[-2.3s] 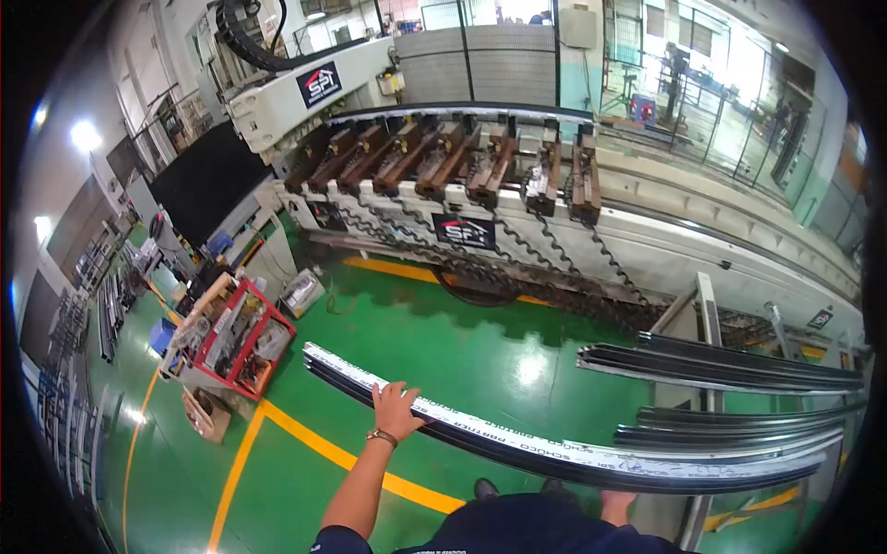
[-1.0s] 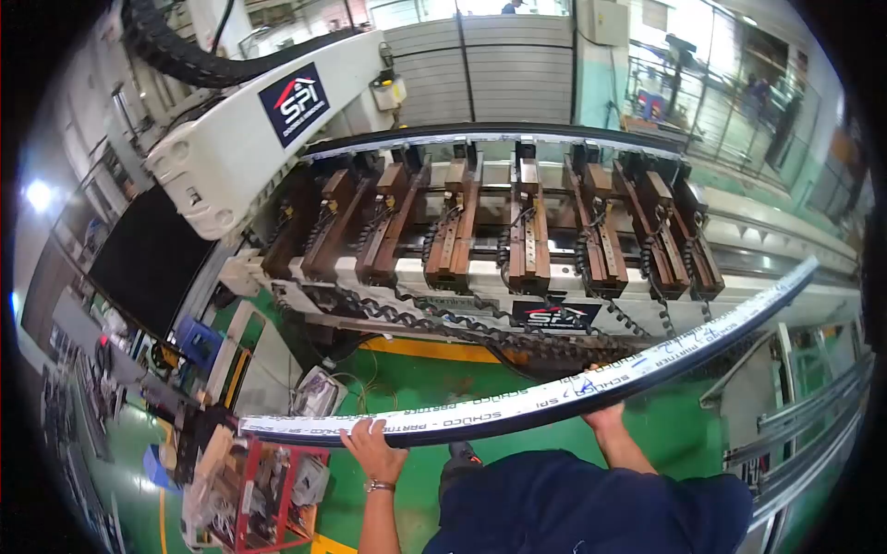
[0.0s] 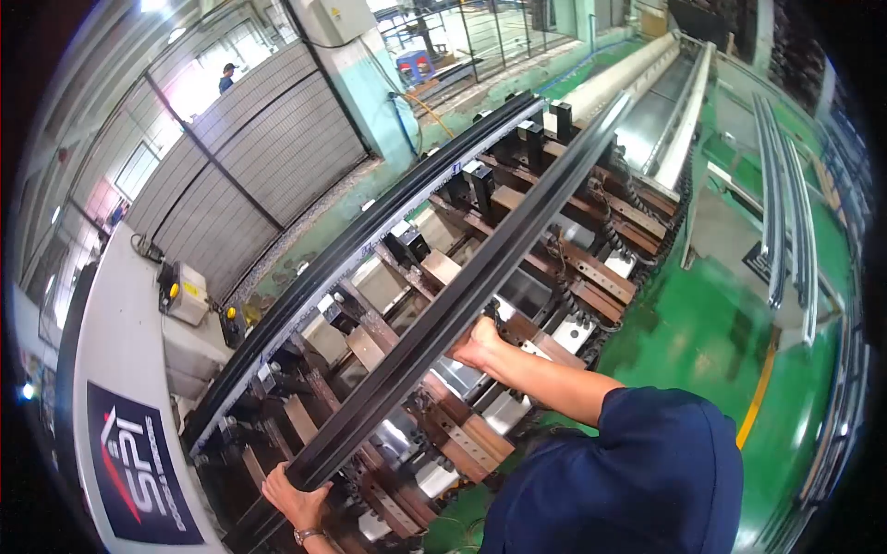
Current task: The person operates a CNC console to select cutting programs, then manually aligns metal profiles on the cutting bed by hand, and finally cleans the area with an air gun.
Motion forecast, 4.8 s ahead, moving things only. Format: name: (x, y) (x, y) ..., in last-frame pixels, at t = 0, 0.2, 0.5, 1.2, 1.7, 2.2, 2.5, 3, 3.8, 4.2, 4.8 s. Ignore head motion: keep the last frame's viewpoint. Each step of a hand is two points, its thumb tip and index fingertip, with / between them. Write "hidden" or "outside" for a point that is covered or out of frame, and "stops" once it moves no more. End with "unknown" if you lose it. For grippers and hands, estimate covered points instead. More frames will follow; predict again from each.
long black metal profile with white film: (450, 313) (419, 314) (383, 338) (400, 322) (400, 322) (400, 322) (400, 322) (400, 322) (320, 293) (313, 303) (334, 295)
long black metal profile with white film: (353, 238) (353, 238) (353, 238) (340, 264) (355, 238) (498, 340) (512, 369) (456, 406) stops
left hand: (328, 489)/(284, 466) (315, 463)/(276, 437) (308, 446)/(278, 422) (247, 390)/(230, 359) (234, 382)/(212, 356) (357, 480)/(329, 446) (385, 496)/(361, 470) (355, 470)/(316, 448) (241, 390)/(208, 365) (243, 382)/(217, 364) (273, 437)/(240, 431)
right hand: (461, 302)/(446, 304) (448, 296)/(429, 294) (448, 294)/(424, 298) (348, 241)/(351, 258) (390, 210)/(381, 224) (550, 296)/(540, 308) (560, 325)/(554, 341) (436, 312)/(441, 332) (360, 229)/(362, 240) (350, 249)/(354, 257) (373, 232)/(377, 245)

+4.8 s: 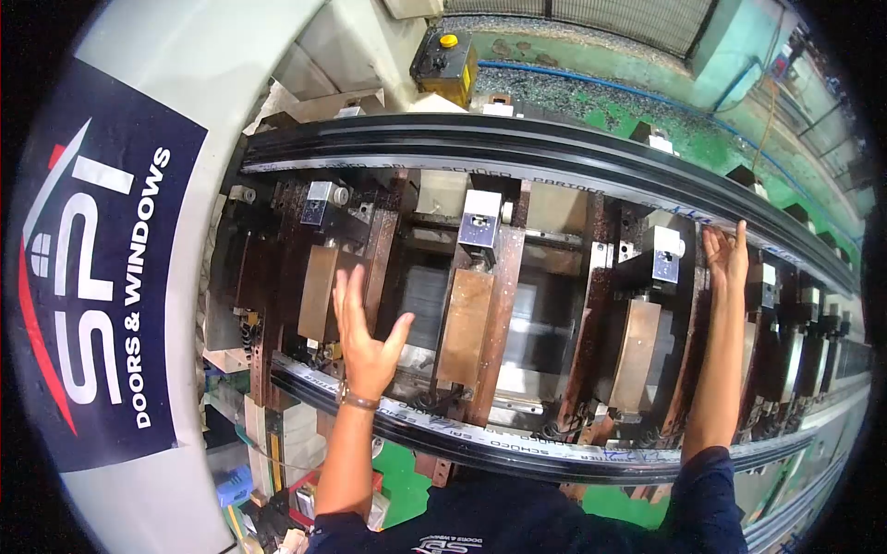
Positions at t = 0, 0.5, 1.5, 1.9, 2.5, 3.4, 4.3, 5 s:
long black metal profile with white film: (603, 163) (599, 160) (684, 152) stops
long black metal profile with white film: (631, 464) (631, 464) (675, 454) (698, 454) (637, 443) stops
teal air gun with hose: hidden hidden hidden hidden hidden (239, 445) (270, 454) (267, 429)
left hand: (407, 316)/(355, 269) (366, 357)/(308, 329) (487, 468)/(517, 438) (589, 492)/(628, 470) (526, 535)/(525, 522) (252, 445)/(239, 453) (266, 485)/(251, 473) (259, 461)/(245, 443)
right hand: (741, 220)/(720, 221) (721, 209)/(698, 211) (645, 490)/(634, 483) (652, 463)/(639, 456) (673, 451)/(661, 445) (492, 522)/(500, 522) (287, 449)/(286, 446) (280, 435)/(278, 433)

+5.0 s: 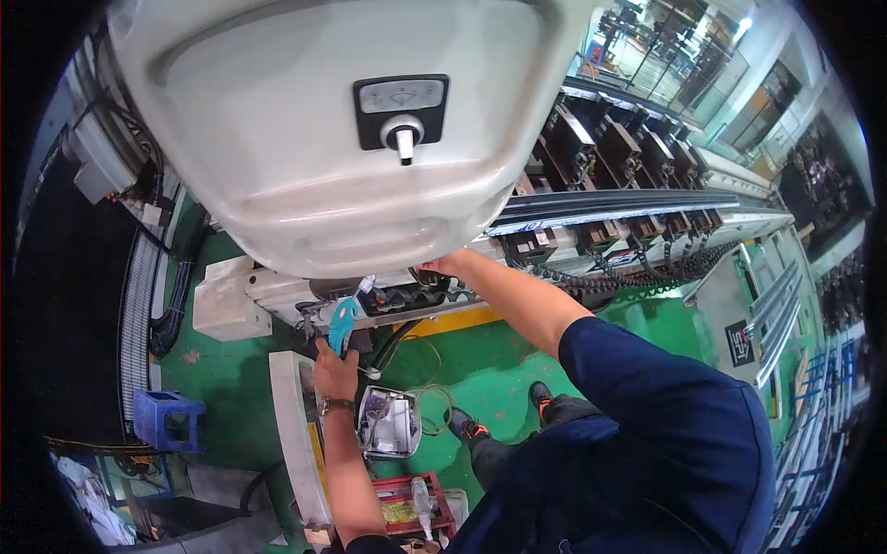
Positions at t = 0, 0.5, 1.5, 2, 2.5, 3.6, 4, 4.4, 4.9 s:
teal air gun with hose: (342, 323) (371, 317) (732, 275) (737, 258) (766, 224) (772, 213) (771, 206) stops
left hand: (352, 352)/(321, 340) (387, 342)/(358, 328) (694, 320)/(692, 305) (666, 311)/(661, 300) (675, 292)/(669, 283) (700, 275)/(691, 267) (700, 280)/(690, 274) (695, 287)/(683, 282) (689, 300)/(677, 294)
right hand: (415, 222)/(404, 236) (467, 225)/(457, 235) (730, 281)/(724, 288) (743, 261)/(733, 268) (756, 233)/(755, 247) (765, 217)/(764, 227) (759, 209)/(757, 218) stops

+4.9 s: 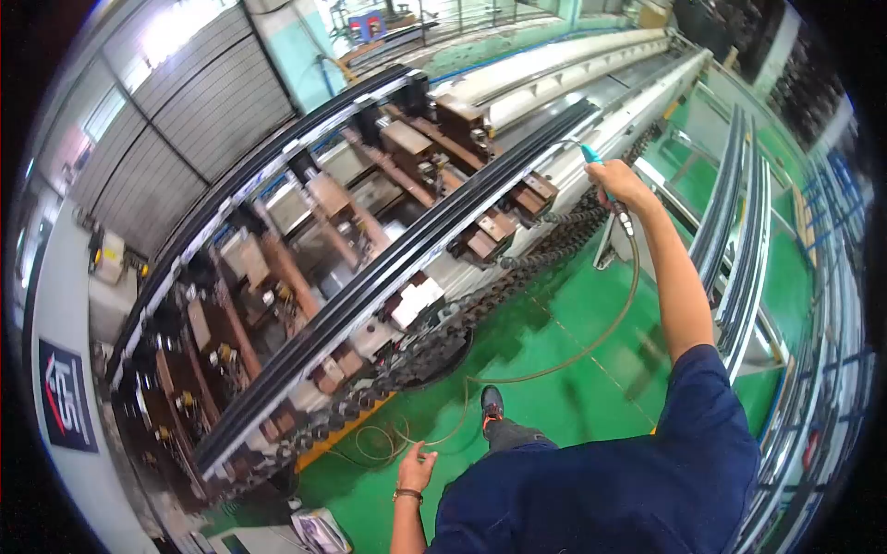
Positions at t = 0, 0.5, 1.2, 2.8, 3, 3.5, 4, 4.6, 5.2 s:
long black metal profile with white film: (402, 256) (402, 256) (402, 256) (402, 256) (402, 256) (402, 256) (402, 256) (422, 239) (450, 241)
teal air gun with hose: (592, 157) (272, 536) (171, 542) outside outside hidden hidden hidden hidden
left hand: (437, 454)/(422, 442) (400, 549)/(387, 542) outside outside outside (311, 521)/(305, 515) (328, 401)/(314, 380) (357, 292)/(354, 300) (376, 331)/(370, 309)
right hand: (587, 165)/(594, 186) (323, 467)/(365, 455) outside/(189, 543) (303, 543)/(318, 537) (289, 537)/(303, 529) (407, 506)/(416, 503) (515, 500)/(512, 495) (499, 324)/(488, 331) (464, 265)/(432, 273)

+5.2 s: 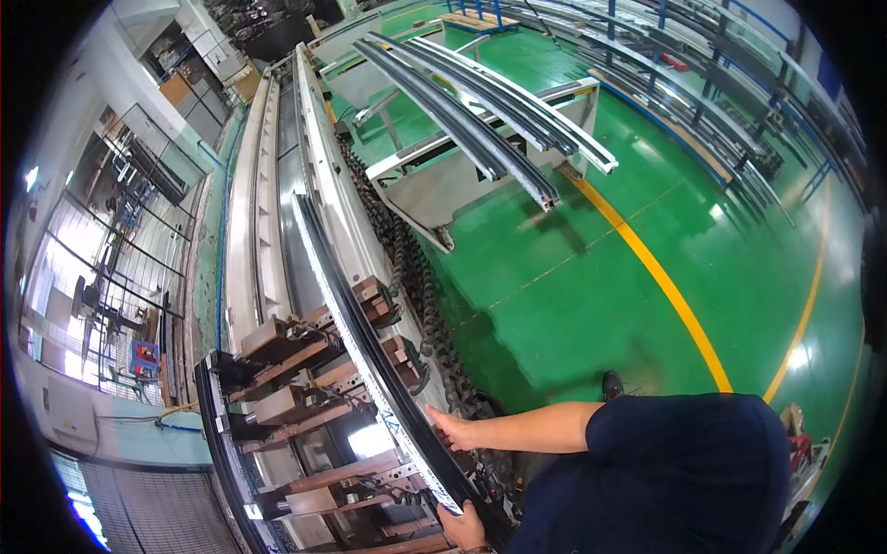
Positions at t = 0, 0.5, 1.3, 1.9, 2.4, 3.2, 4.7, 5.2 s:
long black metal profile with white film: (395, 409) (466, 339) (689, 215) (689, 143) (690, 107) (656, 60) (673, 69) (675, 70)
left hand: (468, 501)/(442, 500) (559, 460)/(530, 462) (708, 274)/(687, 258) (649, 121)/(643, 104) (651, 80)/(654, 71) (601, 40)/(602, 35) (630, 49)/(632, 46) (630, 51)/(632, 45)
right hand: (423, 404)/(421, 434) (520, 351)/(497, 380) (677, 240)/(664, 233) (707, 161)/(701, 154) (715, 136)/(709, 128) (676, 76)/(672, 72) (668, 67)/(668, 69) (669, 66)/(669, 69)

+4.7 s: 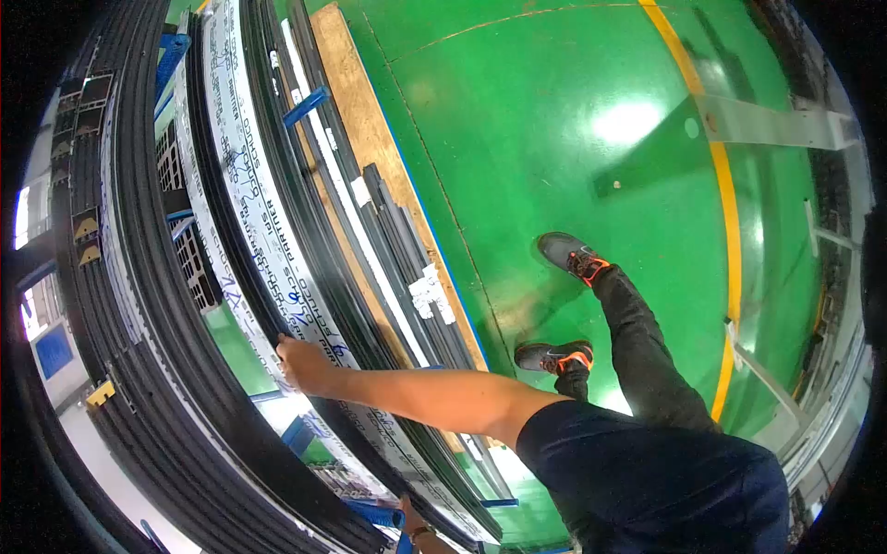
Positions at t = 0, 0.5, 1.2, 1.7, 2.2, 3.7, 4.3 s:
left hand: (411, 491)/(387, 499) (398, 484)/(375, 501) (621, 411)/(585, 387) (657, 145)/(613, 156) outside unknown
right hand: (279, 364)/(285, 358) (270, 373)/(276, 364) (720, 283)/(717, 276) (754, 109)/(741, 114) (747, 2)/(744, 13) unknown

